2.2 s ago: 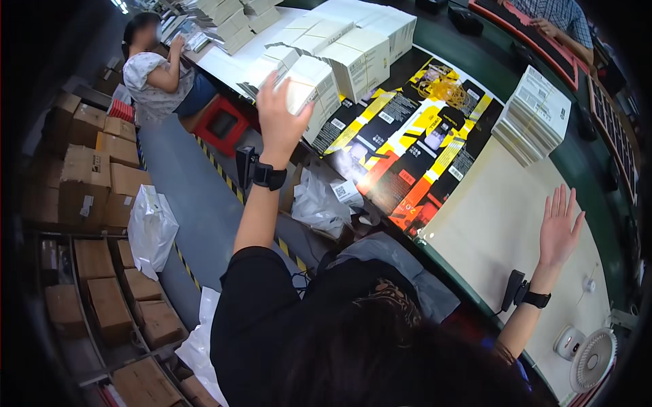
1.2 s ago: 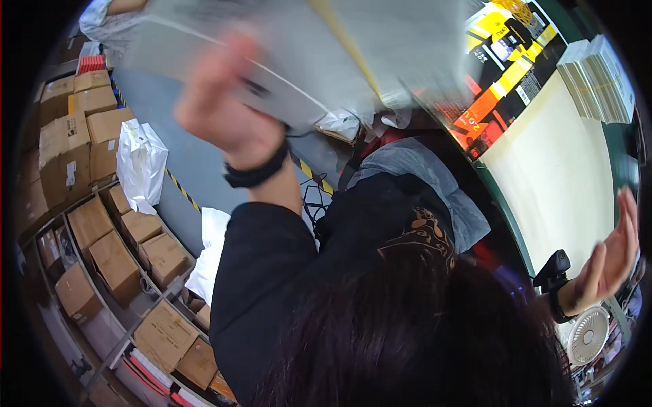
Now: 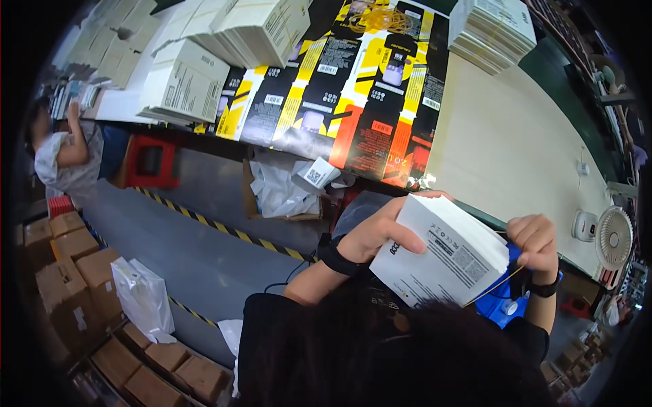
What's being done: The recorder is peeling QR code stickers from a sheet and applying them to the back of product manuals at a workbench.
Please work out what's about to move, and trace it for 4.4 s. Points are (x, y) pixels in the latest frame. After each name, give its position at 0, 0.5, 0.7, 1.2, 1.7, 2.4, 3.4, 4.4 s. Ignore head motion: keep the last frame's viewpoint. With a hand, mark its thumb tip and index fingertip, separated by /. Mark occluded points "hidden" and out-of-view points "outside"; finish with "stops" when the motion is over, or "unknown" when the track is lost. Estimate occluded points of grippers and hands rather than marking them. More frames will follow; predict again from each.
thick stack of white manuals: (440, 252) (447, 248) (423, 217) (438, 157) (453, 147) (460, 158) (448, 122) (447, 117)
yellow rubber band: (499, 283) (509, 233) (500, 238) hidden hidden hidden hidden hidden
left hand: (420, 252)/(450, 199) (413, 231)/(455, 195) (393, 227)/(415, 165) (427, 204)/(395, 125) (448, 192)/(414, 126) (437, 185)/(425, 137) (417, 149)/(410, 105) (413, 146)/(436, 123)
right hand: (521, 260)/(535, 254) (504, 208)/(519, 220) (493, 221)/(510, 234) (449, 31)/(463, 49) (506, 115)/(496, 65) (446, 211)/(452, 173) (459, 239)/(458, 211) (452, 233)/(461, 194)

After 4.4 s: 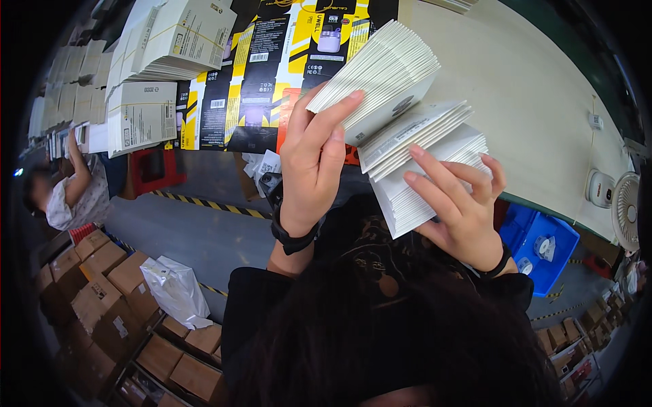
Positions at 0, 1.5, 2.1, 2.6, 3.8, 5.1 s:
thick stack of white manuals: (379, 81) (381, 78) (378, 80) (311, 76) (288, 90) (288, 90)
thinner stack of white manuals: (428, 171) (424, 166) (419, 175) (429, 184) (449, 112) (499, 144)
left hand: (336, 129)/(358, 96) (348, 134)/(354, 97) (371, 126)/(334, 69) (285, 115)/(267, 99) (219, 131)/(216, 92) (257, 175)/(254, 164)
right hand: (411, 216)/(410, 174) (409, 217)/(412, 180) (417, 177)/(403, 152) (429, 183)/(410, 166) (462, 126)/(466, 79) (514, 175)/(503, 155)

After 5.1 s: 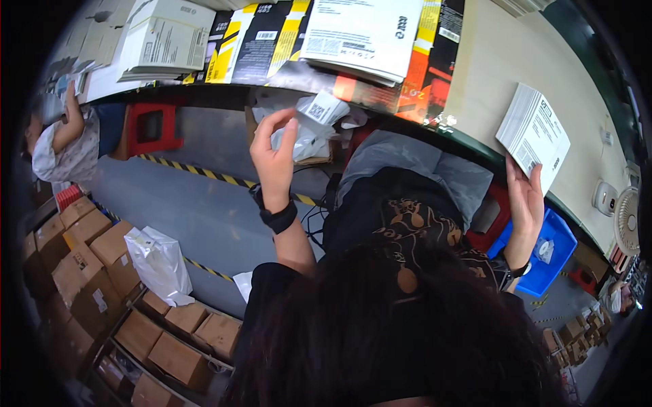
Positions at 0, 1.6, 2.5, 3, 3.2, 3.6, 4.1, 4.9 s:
long QR sticker strip: (321, 110) (366, 86) (373, 97) (312, 129) (311, 126) (302, 96) (340, 96) (337, 115)
cardboard box of backing paper: (295, 137) (295, 137) (295, 137) (295, 137) (279, 133) (291, 126) (299, 154) (292, 154)
left hand: (293, 123)/(290, 111) (311, 125)/(305, 120) (309, 131)/(288, 125) (308, 134)/(307, 135) (306, 153)/(308, 159) (317, 151)/(317, 146) (318, 194)/(318, 194) (272, 96)/(272, 95)
right hand: (544, 166)/(533, 147) outside/(168, 10) (340, 175)/(325, 128) (307, 170)/(273, 144) (303, 167)/(271, 158) (290, 143)/(279, 133) (384, 128)/(390, 116) (333, 113)/(328, 120)

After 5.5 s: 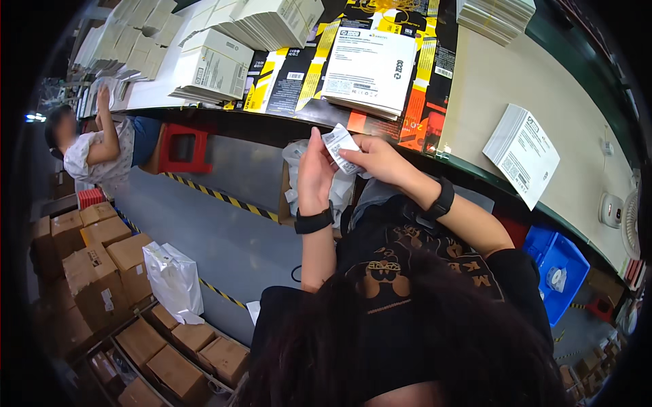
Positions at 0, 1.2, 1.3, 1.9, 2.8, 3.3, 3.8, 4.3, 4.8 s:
thinner stack of white manuals: (523, 154) (439, 125) (439, 125) (470, 132) stops
long QR sticker strip: (342, 149) (411, 143) (410, 143) (459, 153) (491, 181) (486, 207) (484, 201) (481, 196) (495, 199)
QR code sticker: hidden hidden hidden hidden hidden hidden hidden (552, 162) (538, 169)
single white manual: hidden hidden hidden (514, 142) (531, 160) stops
left hand: (316, 128)/(339, 135) (436, 138)/(441, 130) (431, 137)/(435, 130) (492, 171)/(494, 160) (515, 180)/(517, 166) (506, 201)/(507, 195) (506, 195)/(504, 189) (502, 201)/(499, 187) (504, 198)/(503, 192)
right hand: (338, 154)/(334, 152) (463, 132)/(481, 109) (462, 130)/(479, 107) (533, 168)/(535, 152) (502, 199)/(506, 193) (510, 206)/(515, 200) (509, 203)/(514, 198) (530, 199)/(548, 176) (515, 200)/(542, 175)

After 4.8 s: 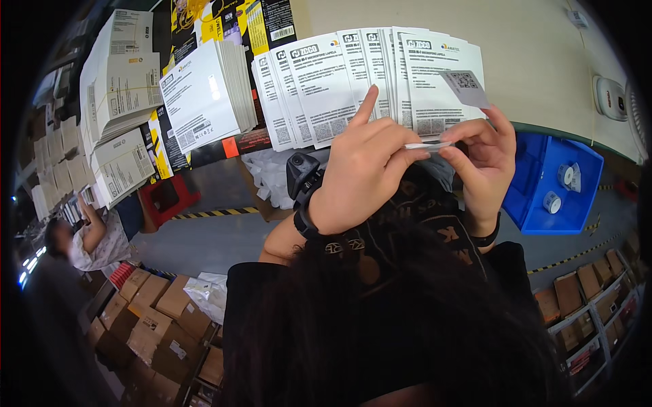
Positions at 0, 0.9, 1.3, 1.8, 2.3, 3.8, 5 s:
long QR sticker strip: (423, 146) (428, 173) (428, 174) (429, 176) (419, 178) (419, 178) (413, 165)
QR code sticker: (466, 86) (483, 40) (481, 45) (486, 48) hidden (434, 89) hidden
QR code sticker: hidden (446, 94) (443, 93) (443, 88) hidden hidden (491, 77)
single white manual: (442, 81) (442, 81) (442, 81) (442, 81) (455, 84) (489, 73) (489, 73)
single white manual: hidden hidden hidden hidden hidden (423, 80) (438, 79)
left hand: (421, 151)/(414, 145) (427, 176)/(417, 175) (426, 177)/(416, 175) (426, 180)/(418, 177) (413, 180)/(410, 176) (417, 181)/(407, 180) (414, 167)/(402, 165)
right hand: (441, 146)/(477, 93) (463, 88)/(487, 59) (461, 90)/(489, 62) (450, 79)/(489, 55) (427, 120)/(436, 78) (429, 88)/(454, 87) (410, 114)/(403, 79)

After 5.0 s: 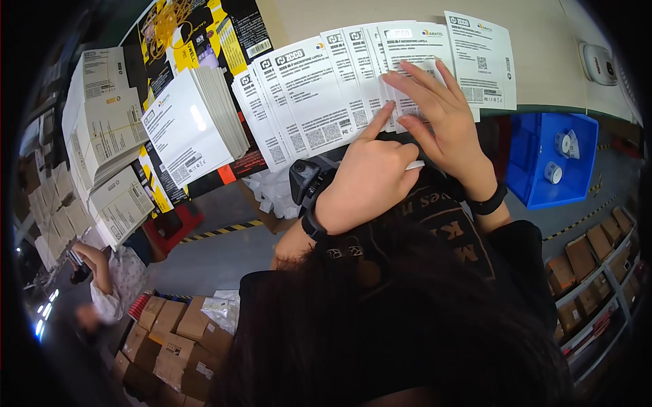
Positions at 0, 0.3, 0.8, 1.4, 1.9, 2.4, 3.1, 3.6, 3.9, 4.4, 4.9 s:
long QR sticker strip: (415, 165) (415, 164) (417, 164) (417, 164) (417, 164) (418, 165) (417, 165) (419, 164) (425, 161) (427, 147) (440, 141)
QR code sticker: hidden hidden (481, 81) (455, 86) (458, 87) (458, 87) (458, 87) hidden hidden hidden hidden
QR code sticker: (483, 65) (483, 65) hidden hidden hidden (516, 76) (542, 95) (488, 80) (497, 80) stops
single white manual: (481, 61) (481, 61) (520, 75) (501, 74) (506, 69) (517, 70) (538, 86) (485, 78) (495, 76) stops
single white manual: (428, 73) (461, 70) (475, 78) (452, 83) (461, 86) stops
left hand: (416, 168)/(404, 167) (417, 167)/(406, 168) (419, 165)/(408, 168) (420, 164)/(409, 168) (422, 165)/(409, 169) (422, 165)/(407, 170) (423, 166)/(408, 169) (421, 166)/(409, 168) (432, 161)/(427, 165) (435, 145)/(430, 131) (439, 153)/(429, 144)
right hand: (405, 114)/(393, 80) (448, 106)/(440, 73) (496, 91)/(525, 64) (451, 114)/(487, 64) (481, 120)/(503, 76) (519, 117)/(526, 91) (541, 126)/(541, 105) (478, 121)/(476, 95) (493, 134)/(497, 109) (441, 141)/(442, 132) (487, 113)/(481, 103)

